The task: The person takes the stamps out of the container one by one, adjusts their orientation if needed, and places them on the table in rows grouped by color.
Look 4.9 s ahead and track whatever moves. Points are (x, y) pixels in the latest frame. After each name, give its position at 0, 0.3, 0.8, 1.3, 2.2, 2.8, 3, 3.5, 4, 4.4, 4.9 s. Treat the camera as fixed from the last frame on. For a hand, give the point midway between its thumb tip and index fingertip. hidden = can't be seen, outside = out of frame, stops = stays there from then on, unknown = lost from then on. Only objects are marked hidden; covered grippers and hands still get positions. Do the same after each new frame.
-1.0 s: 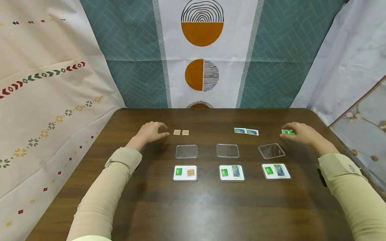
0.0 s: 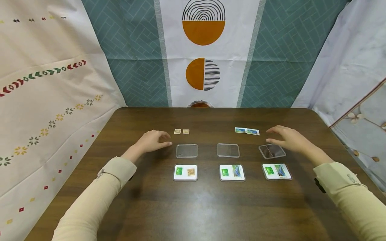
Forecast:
left hand: (168, 141) (168, 146) (169, 154) (170, 164) (174, 174) stops
right hand: (266, 137) (261, 140) (251, 148) (244, 156) (223, 169) (202, 171) (195, 170) (183, 171) (179, 170) stops

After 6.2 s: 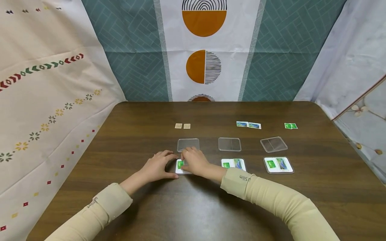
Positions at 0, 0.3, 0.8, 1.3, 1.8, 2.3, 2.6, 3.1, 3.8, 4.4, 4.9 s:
green postage stamp: (180, 165) (180, 165) (180, 165) (180, 165) (182, 163) (184, 164) (188, 164) (197, 165) (210, 167) (227, 160) (242, 153)
right hand: (180, 166) (180, 166) (180, 166) (181, 166) (181, 166) (184, 167) (187, 166) (195, 165) (208, 167) (225, 161) (240, 153)

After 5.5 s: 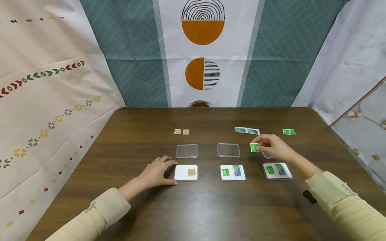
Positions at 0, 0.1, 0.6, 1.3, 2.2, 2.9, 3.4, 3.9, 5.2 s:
green postage stamp: (255, 147) (257, 145) (267, 137) (277, 127) (283, 131) (279, 130) stops
right hand: (253, 147) (256, 145) (266, 136) (276, 127) (282, 130) (279, 130) (279, 129) (281, 130) (255, 135)

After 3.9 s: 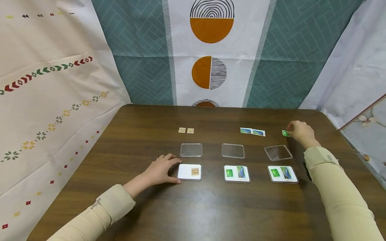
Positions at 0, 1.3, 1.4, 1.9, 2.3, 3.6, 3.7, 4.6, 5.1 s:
right hand: (288, 132) (261, 137) (258, 139) (241, 149) (226, 158) (203, 168) (202, 168) (197, 171) (195, 171)

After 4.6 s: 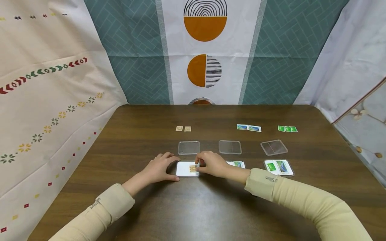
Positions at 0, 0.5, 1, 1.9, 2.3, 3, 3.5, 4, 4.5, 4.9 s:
tan postage stamp: (193, 169) (193, 169) (193, 169) (192, 168) (192, 169) (195, 163) (199, 154) (199, 146) (197, 138) (195, 130)
right hand: (194, 168) (193, 169) (194, 169) (193, 168) (193, 167) (195, 161) (199, 152) (200, 145) (199, 136) (197, 129)

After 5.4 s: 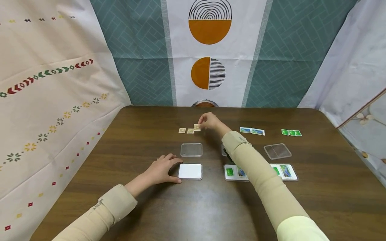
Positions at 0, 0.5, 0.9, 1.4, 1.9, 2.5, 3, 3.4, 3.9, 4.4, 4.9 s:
right hand: (196, 126) (198, 126) (199, 128) (199, 129) (199, 128) (203, 126) (209, 127) (210, 129) (214, 136) (219, 146) (226, 154)

